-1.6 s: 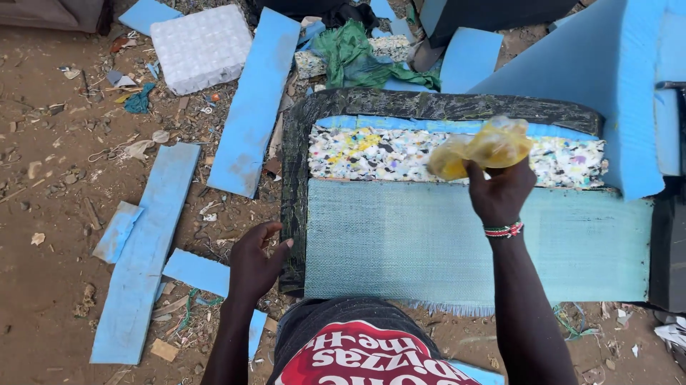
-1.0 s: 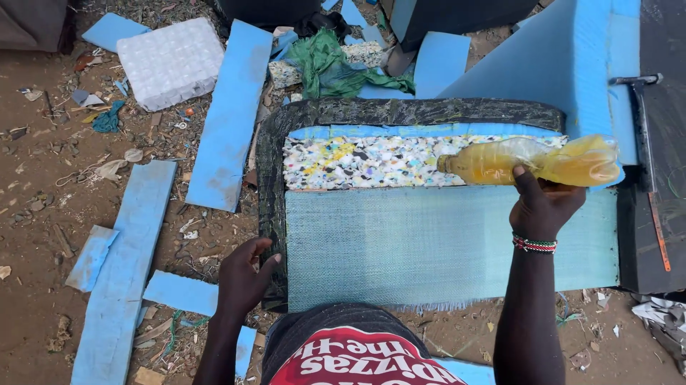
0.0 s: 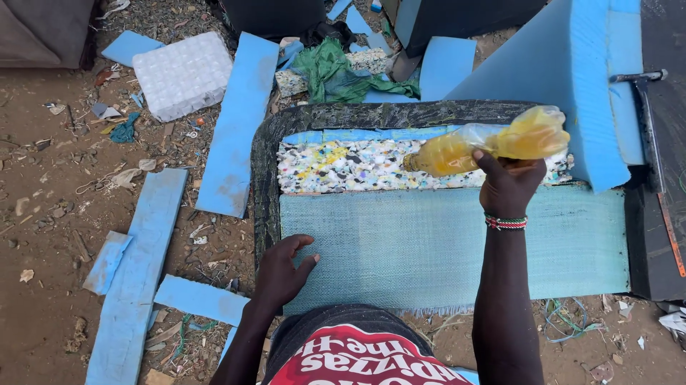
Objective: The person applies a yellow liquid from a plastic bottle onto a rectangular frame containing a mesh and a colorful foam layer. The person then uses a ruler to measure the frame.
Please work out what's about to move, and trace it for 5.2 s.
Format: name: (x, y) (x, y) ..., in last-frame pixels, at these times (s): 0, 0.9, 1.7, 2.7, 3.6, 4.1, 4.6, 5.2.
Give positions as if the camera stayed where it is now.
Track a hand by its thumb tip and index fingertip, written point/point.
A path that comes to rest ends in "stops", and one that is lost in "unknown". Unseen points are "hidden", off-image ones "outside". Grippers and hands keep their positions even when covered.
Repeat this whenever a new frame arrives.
plastic bottle of yellow glue: (488, 144) (434, 133) (550, 210) outside outside outside outside outside
orange hacksaw blade: (668, 219) (668, 219) (668, 219) (647, 194) outside outside outside outside
metal hammer: (647, 121) (647, 121) (647, 121) (647, 121) (647, 121) (646, 119) (656, 72) (654, 77)
left hand: (315, 255)/(312, 238) (318, 260)/(314, 243) (322, 259)/(318, 243) (375, 305)/(363, 291) (511, 316)/(499, 306) (623, 175)/(600, 176) (647, 131)/(609, 115) (680, 211)/(659, 198)
right hand: (473, 146)/(512, 127) (423, 143)/(449, 121) (571, 221)/(569, 206) (685, 200)/(677, 207) outside outside outside outside

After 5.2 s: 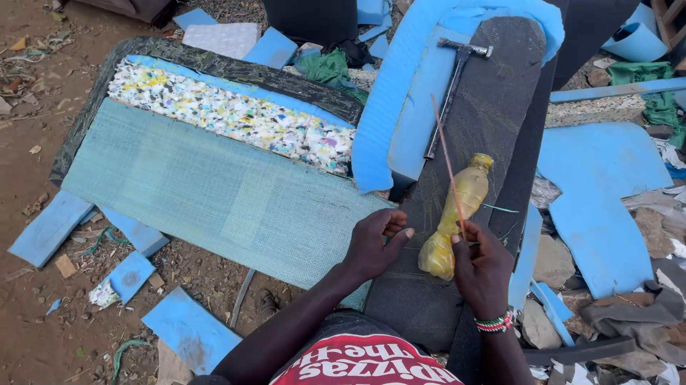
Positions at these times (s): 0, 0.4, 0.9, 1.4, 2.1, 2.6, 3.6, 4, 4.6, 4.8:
plastic bottle of yellow glue: (457, 217) (447, 219) (524, 267) (685, 254) (622, 283) stops
orange hacksaw blade: (448, 169) (510, 203) (625, 248) outside (406, 166) (389, 170) (390, 172) (385, 172) (390, 176) (417, 182)
left hand: (411, 232)/(405, 216) (406, 248)/(399, 235) (426, 246)/(422, 243) (422, 247)/(418, 244) (369, 195)/(354, 187) (383, 175)/(348, 168) (375, 185)/(355, 175) stops
right hand: (459, 236)/(458, 223) (460, 233)/(493, 230) (537, 280)/(568, 288) outside (453, 201)/(456, 197) (439, 189)/(446, 189) (436, 188)/(443, 190) (435, 190)/(442, 192) (435, 195)/(440, 197) (470, 200)/(475, 200)

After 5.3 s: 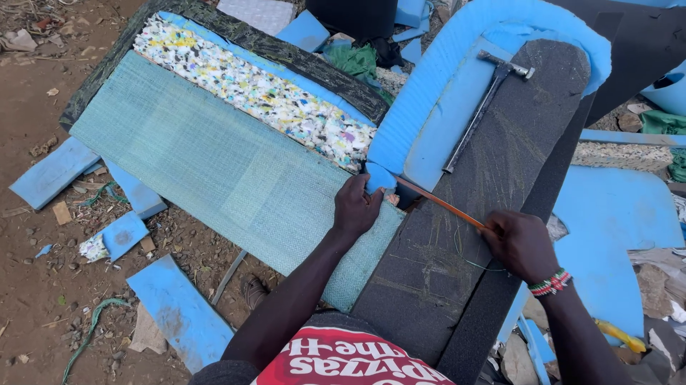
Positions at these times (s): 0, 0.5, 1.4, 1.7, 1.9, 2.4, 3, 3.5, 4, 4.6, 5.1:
orange hacksaw blade: (438, 202) (440, 216) (420, 256) (391, 260) (369, 253) (351, 239) (340, 239) (338, 239) (337, 237) (339, 236) (341, 243)
left hand: (380, 186)/(370, 176) (380, 188)/(367, 172) (383, 182)/(385, 169) (400, 195)/(381, 168) (385, 187)/(380, 169) (381, 186)/(378, 171) (377, 183)/(376, 175) (374, 180)/(374, 174) (375, 178)/(374, 174) (372, 179)/(372, 174) (365, 184)/(367, 175)
right hand: (483, 230)/(488, 234) (481, 249)/(493, 259) (441, 323)/(439, 286) (380, 327)/(392, 292) (344, 314)/(364, 287) (311, 290)/(333, 269) (295, 286)/(317, 270) (298, 283)/(318, 265) (303, 273)/(323, 257) (304, 277)/(324, 258) (305, 293)/(323, 273)

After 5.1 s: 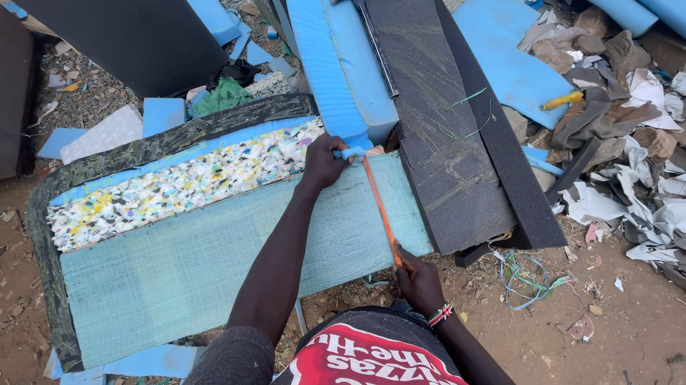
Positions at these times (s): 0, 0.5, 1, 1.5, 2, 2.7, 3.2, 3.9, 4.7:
orange hacksaw blade: (382, 211) (380, 209) (380, 204) (386, 207) (382, 199) (380, 205) (413, 192) (391, 199) (382, 201)
small blue foam offcut: (350, 153) (346, 151) (346, 152) (344, 153) (343, 156) (341, 158) (293, 220) (305, 166) (305, 166)
left hand: (353, 158)/(348, 151) (350, 156)/(344, 148) (348, 155)/(344, 148) (347, 155)/(342, 148) (346, 159)/(341, 150) (341, 162)/(339, 153) (290, 289)/(288, 288) (356, 156)/(353, 152) (354, 153)/(355, 156)
right hand: (397, 266)/(393, 241) (398, 261)/(391, 237) (399, 253)/(392, 229) (416, 260)/(405, 237) (406, 246)/(396, 223) (405, 244)/(392, 219) (451, 248)/(442, 239) (421, 253)/(417, 254) (403, 260)/(397, 234)

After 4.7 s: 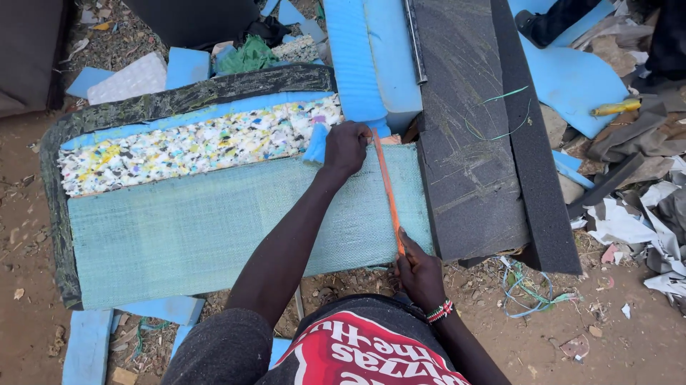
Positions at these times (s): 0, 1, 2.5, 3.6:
orange hacksaw blade: (388, 192) (387, 198) (363, 185) (410, 154)
small blue foam offcut: (316, 143) (316, 143) (324, 185) hidden
left hand: (368, 138)/(368, 140) (358, 137)/(369, 141) (312, 160)/(322, 172) (311, 161)/(305, 158)
right hand: (399, 257)/(398, 229) (399, 259)/(399, 232) (391, 245)/(394, 245) (419, 227)/(419, 226)

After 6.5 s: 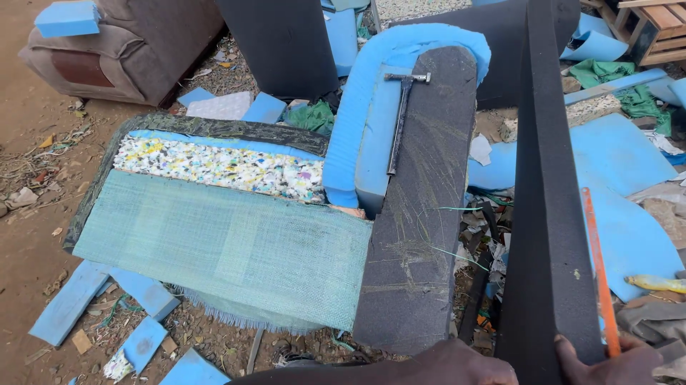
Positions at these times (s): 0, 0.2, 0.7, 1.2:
orange hacksaw blade: (600, 272) (537, 258) (349, 250) (395, 172)
large black foam sheet: (549, 198) (503, 195) (487, 200) (487, 200)
left hand: outside (482, 367)/(488, 369) (369, 274)/(379, 282) (344, 264)/(333, 248)
right hand: (570, 332)/(627, 354) (499, 316)/(542, 315) (382, 316)/(377, 303) (377, 237)/(378, 248)

